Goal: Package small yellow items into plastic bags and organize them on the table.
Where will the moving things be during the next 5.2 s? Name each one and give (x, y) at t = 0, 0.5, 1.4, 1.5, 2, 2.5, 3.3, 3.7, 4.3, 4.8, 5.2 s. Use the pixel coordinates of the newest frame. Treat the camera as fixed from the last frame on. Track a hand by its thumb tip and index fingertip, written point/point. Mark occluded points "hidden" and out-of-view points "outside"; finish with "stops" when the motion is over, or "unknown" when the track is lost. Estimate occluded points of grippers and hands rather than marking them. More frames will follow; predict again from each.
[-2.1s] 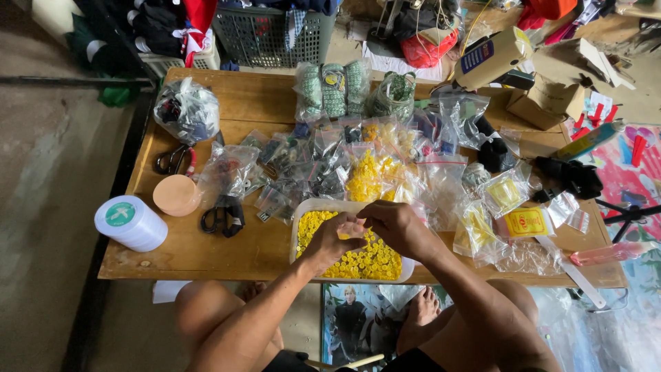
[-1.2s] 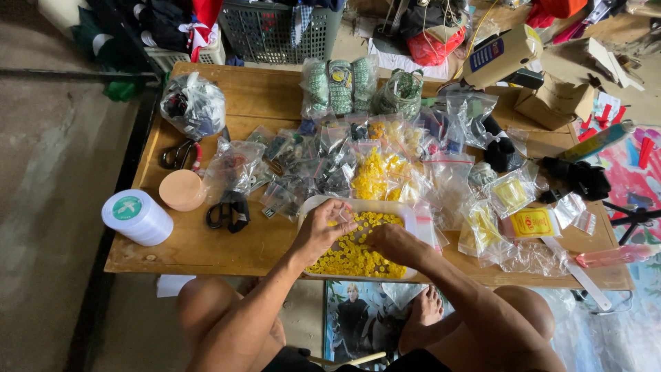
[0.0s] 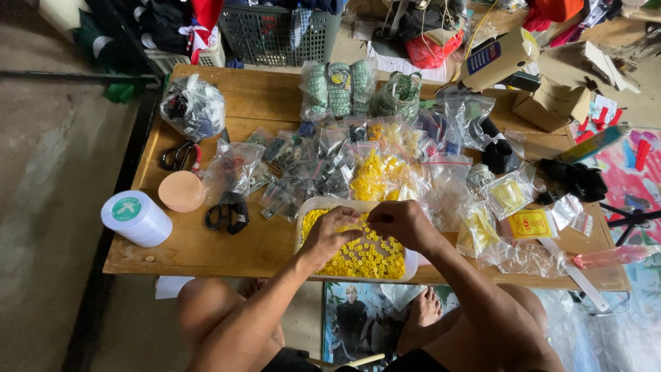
small clear zip bag of yellow buttons: (352, 225) (355, 228) (332, 211) (333, 211) (340, 216) (338, 213) (354, 227) (354, 229) (355, 221) (335, 211) (346, 220)
left hand: (368, 233)/(362, 217) (372, 240)/(370, 221) (343, 201)/(342, 194) (341, 200)/(342, 192) (353, 219)/(350, 200) (354, 219)/(350, 204) (368, 241)/(364, 218) (368, 240)/(367, 223) (368, 236)/(360, 220) (349, 207)/(340, 199) (364, 229)/(354, 212)
right hand: (370, 226)/(367, 221) (369, 221)/(361, 218) (343, 267)/(339, 225) (339, 272)/(327, 242) (358, 266)/(349, 250) (353, 265)/(343, 268) (366, 225)/(359, 222) (365, 222)/(356, 219) (361, 222)/(362, 219) (369, 278)/(354, 240) (357, 261)/(357, 261)

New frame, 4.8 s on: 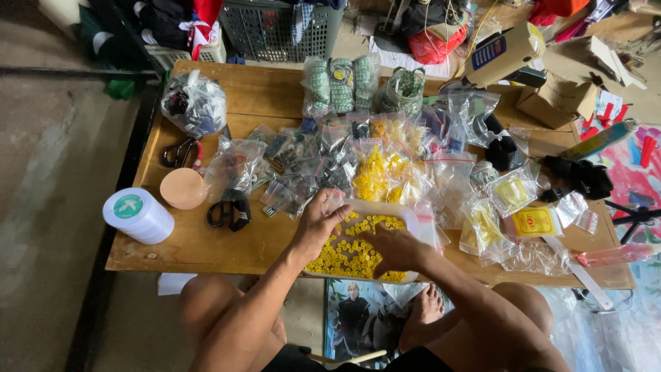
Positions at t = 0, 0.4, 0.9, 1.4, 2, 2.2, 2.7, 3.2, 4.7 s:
small clear zip bag of yellow buttons: (336, 210) (347, 219) (355, 225) (356, 227) (358, 221) (357, 227) (354, 228) (355, 228) (355, 222)
left hand: (350, 205)/(341, 197) (366, 227)/(356, 210) (373, 237)/(364, 218) (377, 240)/(362, 225) (374, 230)/(363, 219) (359, 215)/(360, 215) (358, 218)/(359, 219) (359, 217)/(359, 217) (350, 206)/(351, 210)
right hand: (371, 277)/(355, 238) (358, 259)/(358, 259) (372, 217)/(370, 210) (366, 216)/(360, 213) (365, 218)/(364, 215) (370, 213)/(369, 204) (365, 222)/(363, 209) (360, 222)/(360, 205) (369, 214)/(369, 203)

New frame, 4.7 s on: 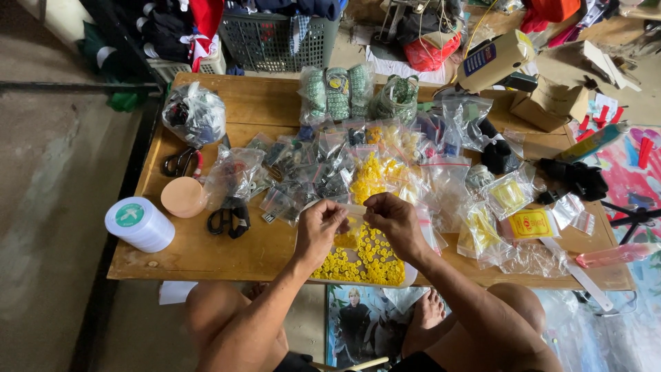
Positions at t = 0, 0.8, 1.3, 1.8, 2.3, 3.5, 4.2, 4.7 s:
small clear zip bag of yellow buttons: (350, 226) (353, 231) (352, 232) (377, 205) (368, 191) hidden hidden hidden
small clear zip bag of yellow buttons: hidden hidden hidden hidden hidden (380, 231) (364, 245) (361, 240)
left hand: (346, 211)/(347, 215) (354, 217)/(353, 222) (350, 217)/(352, 223) (341, 205)/(342, 203) (339, 206)/(340, 202) (370, 224)/(372, 215) (368, 223)/(354, 233) (364, 222)/(355, 227)
right hand: (365, 218)/(365, 207) (356, 222)/(358, 209) (352, 223)/(355, 219) (390, 183)/(386, 187) (413, 179)/(411, 179) (390, 227)/(390, 223) (364, 233)/(362, 213) (365, 225)/(359, 219)

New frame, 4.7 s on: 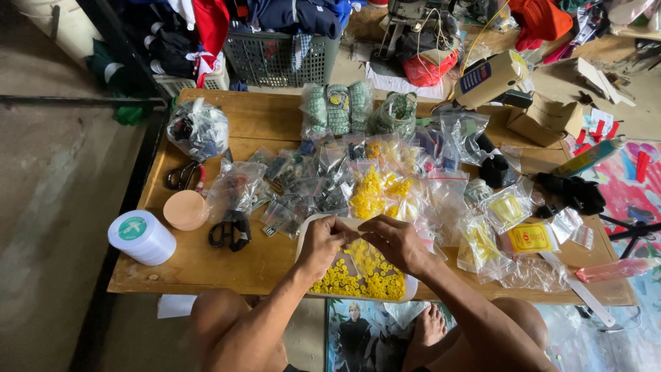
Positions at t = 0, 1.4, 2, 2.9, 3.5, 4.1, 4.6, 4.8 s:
small clear zip bag of yellow buttons: (360, 250) (357, 251) (355, 242) (355, 241) (327, 223) (326, 227) (338, 236) (341, 238)
left hand: (363, 232)/(355, 237) (375, 255)/(369, 239) (365, 245)/(360, 227) (369, 243)/(363, 234) (338, 219)/(336, 216) (338, 224)/(333, 217) (349, 230)/(344, 222) (352, 236)/(347, 224)
right hand: (364, 235)/(358, 229) (359, 245)/(354, 243) (354, 244)/(352, 241) (359, 236)/(351, 233) (362, 240)/(354, 234) (327, 290)/(311, 281) (372, 293)/(351, 257) (368, 269)/(357, 264)

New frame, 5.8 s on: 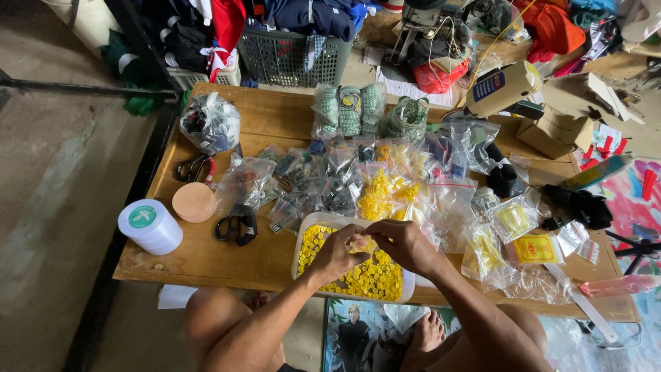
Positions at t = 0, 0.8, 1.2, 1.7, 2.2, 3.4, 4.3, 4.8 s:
small clear zip bag of yellow buttons: (358, 246) (347, 235) (349, 235) (353, 238) (354, 244) (350, 232) (350, 235) (359, 244)
left hand: (369, 255)/(366, 239) (357, 242)/(356, 226) (359, 242)/(358, 229) (363, 244)/(361, 232) (364, 251)/(364, 234) (361, 237)/(358, 228) (361, 240)/(358, 226) (367, 253)/(367, 234)
right hand: (374, 238)/(364, 235) (388, 275)/(370, 258) (389, 262)/(366, 244) (364, 288)/(355, 264) (374, 252)/(368, 245) (375, 244)/(375, 244) (366, 260)/(366, 260) (369, 239)/(363, 237)

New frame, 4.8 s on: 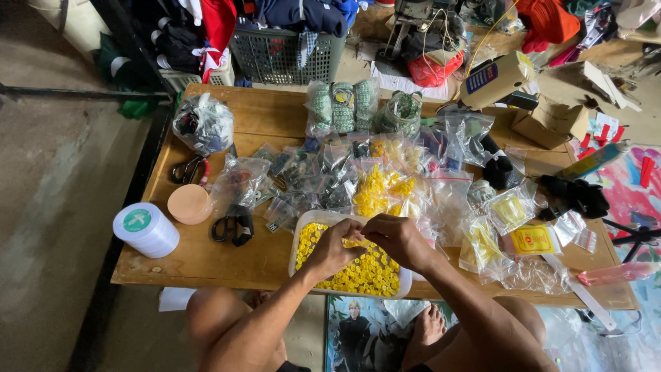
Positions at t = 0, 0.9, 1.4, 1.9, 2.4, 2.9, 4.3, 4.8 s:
small clear zip bag of yellow buttons: (355, 242) (358, 238) (359, 245) (359, 247) (355, 243) (357, 240) (351, 236) (374, 203)
left hand: (364, 251)/(364, 232) (362, 238)/(364, 240) (358, 237)/(362, 238) (360, 233)/(358, 237) (357, 224)/(352, 231) (355, 221)/(352, 227) (348, 215)/(346, 222) (338, 213)/(339, 211)
right hand: (366, 236)/(359, 235) (366, 235)/(365, 222) (363, 237)/(361, 234) (365, 235)/(367, 235) (361, 226)/(360, 239) (362, 230)/(359, 239) (356, 246)/(355, 246) (384, 208)/(381, 209)

